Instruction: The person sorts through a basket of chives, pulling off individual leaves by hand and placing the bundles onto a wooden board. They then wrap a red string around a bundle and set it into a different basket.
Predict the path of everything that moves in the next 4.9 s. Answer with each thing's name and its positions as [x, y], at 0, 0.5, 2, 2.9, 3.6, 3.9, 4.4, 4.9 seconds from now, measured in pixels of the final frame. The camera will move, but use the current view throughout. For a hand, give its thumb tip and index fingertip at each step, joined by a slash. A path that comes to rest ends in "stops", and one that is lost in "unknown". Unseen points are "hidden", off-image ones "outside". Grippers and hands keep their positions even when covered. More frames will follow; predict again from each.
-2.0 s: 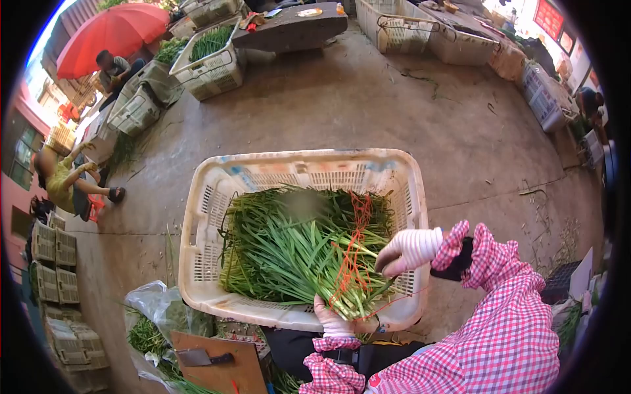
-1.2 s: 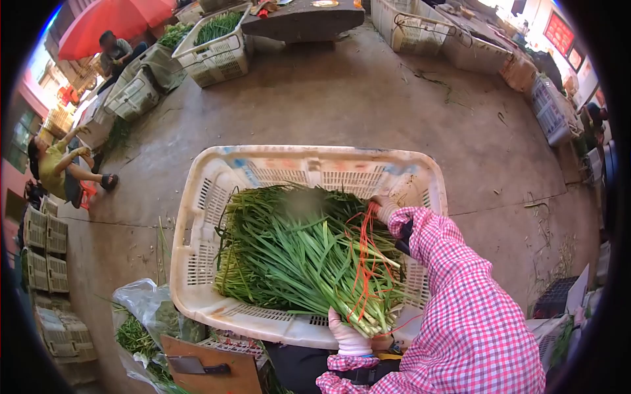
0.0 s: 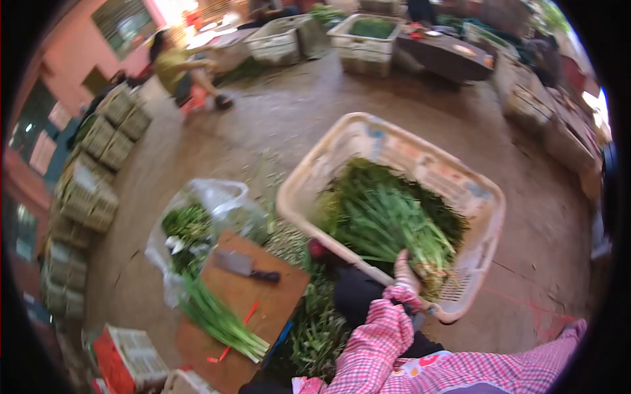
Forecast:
tangled red string: [544, 319] [327, 73] [254, 209] [281, 236] stops
large bunch of green chives: [399, 231] [395, 225] [365, 239] [403, 246] [399, 230] [400, 211] [404, 225] [409, 222]
left hand: [405, 249]/[417, 247] [410, 248]/[422, 246] [414, 242]/[421, 250] [415, 249]/[424, 249] [405, 249]/[419, 242] [417, 251]/[423, 245] [416, 247]/[424, 249] [420, 250]/[424, 247]

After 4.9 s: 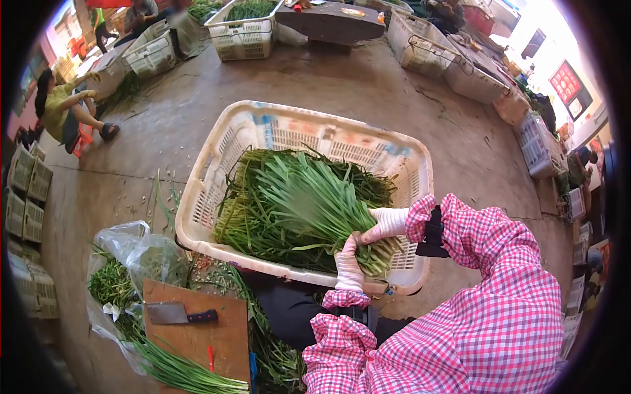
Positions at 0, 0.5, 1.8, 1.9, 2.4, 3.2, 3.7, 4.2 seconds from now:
large bunch of green chives: [327, 207] [319, 205] [299, 277] [292, 282] [285, 282] [229, 341] [279, 334] [303, 352]
left hand: [352, 233]/[355, 227] [347, 234]/[345, 229] [303, 343]/[324, 293] [296, 344]/[322, 297] [279, 344]/[321, 287] [244, 393]/[281, 360] [303, 390]/[282, 368] outside/[304, 388]
right hand: [361, 241]/[355, 222] [359, 237]/[351, 222] [372, 308]/[349, 286] [343, 295]/[331, 280] [350, 266]/[347, 258] [388, 235]/[372, 194] [380, 327]/[303, 335] [307, 326]/[280, 344]

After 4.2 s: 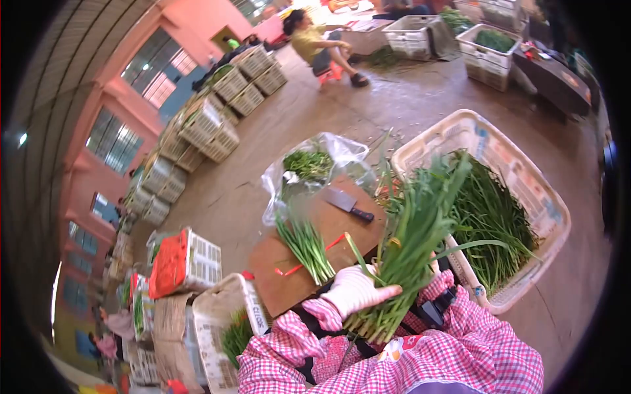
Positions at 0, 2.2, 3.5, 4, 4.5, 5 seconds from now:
large bunch of green chives: [409, 251] [213, 263] [260, 326] [256, 344] [265, 338] [264, 319]
single wilted chive leaf: hidden hidden hidden [334, 294] [392, 244] hidden
left hand: [395, 290]/[385, 269] [215, 281]/[210, 270] [234, 325]/[246, 312] [200, 353]/[211, 345] [211, 364]/[217, 351] [212, 360]/[213, 344]
right hand: [424, 246]/[397, 248] [223, 277]/[221, 277] [311, 307]/[306, 309] [355, 268]/[355, 281] [434, 216]/[421, 218] [307, 316]/[307, 322]

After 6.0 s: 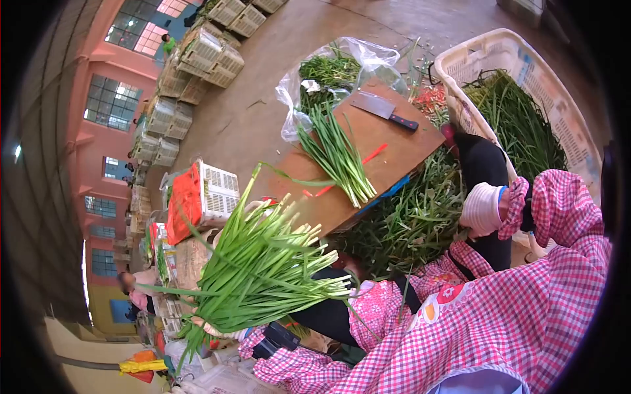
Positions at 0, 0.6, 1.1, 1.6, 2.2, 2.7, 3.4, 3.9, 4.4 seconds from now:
large bunch of green chives: [258, 276] [270, 265] [266, 268] [278, 264] [275, 273] [285, 275] [271, 280] [280, 290] [298, 279]
left hand: [199, 312]/[188, 298] [197, 310]/[193, 291] [205, 309]/[197, 292] [209, 303]/[201, 293] [202, 312]/[196, 295] [200, 303]/[195, 290] [196, 324]/[193, 306] [199, 329]/[203, 311] [207, 323]/[208, 315]
right hand: [477, 235]/[464, 222] [365, 250]/[361, 261] [374, 255]/[367, 224] [392, 239]/[392, 247] [407, 229]/[395, 214] [351, 240]/[341, 229] [412, 222]/[396, 176] [445, 208]/[446, 200] [421, 248]/[415, 233]

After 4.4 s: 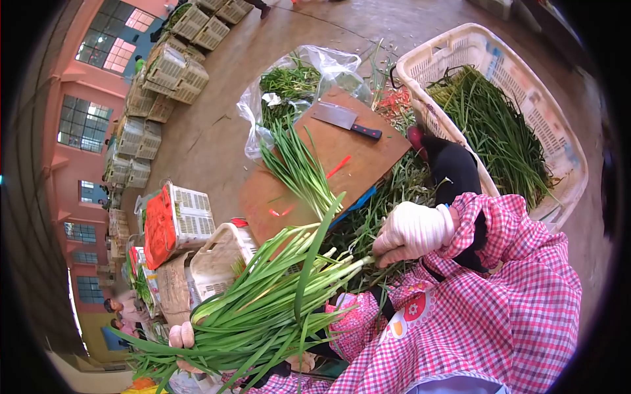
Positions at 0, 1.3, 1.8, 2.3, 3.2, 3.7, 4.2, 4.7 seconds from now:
large bunch of green chives: [266, 310] [267, 316] [276, 312] [284, 308] [259, 315] [268, 328] [279, 320] [266, 316]
left hand: [187, 359]/[188, 351] [197, 374]/[191, 365] unknown
right hand: [386, 272]/[380, 256] [363, 241]/[348, 222] unknown

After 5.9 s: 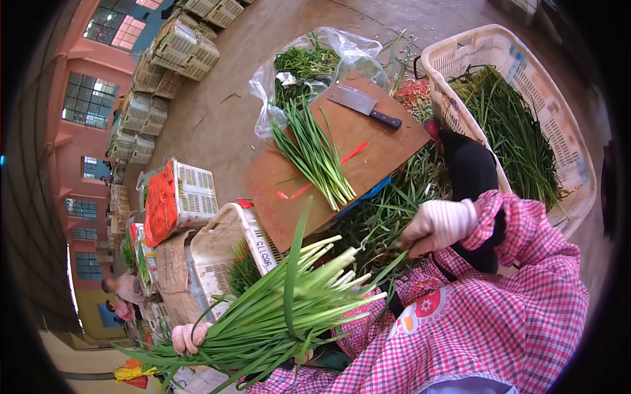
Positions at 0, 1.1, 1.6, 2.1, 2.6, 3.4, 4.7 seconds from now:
large bunch of green chives: [271, 315] [287, 317] [288, 329] [303, 328] [279, 324] [285, 314] [258, 308]
left hand: [182, 354]/[182, 349] [192, 369]/[198, 363] [200, 383]/[195, 370] [216, 391]/[216, 381] [186, 375]/[186, 366] [197, 358]/[193, 345] [173, 339]/[165, 313]
right hand: [415, 257]/[403, 248] [425, 245]/[423, 243] [357, 275]/[341, 261] [405, 267]/[394, 264] [447, 213]/[438, 201] [359, 283]/[340, 259] [349, 262]/[338, 261]

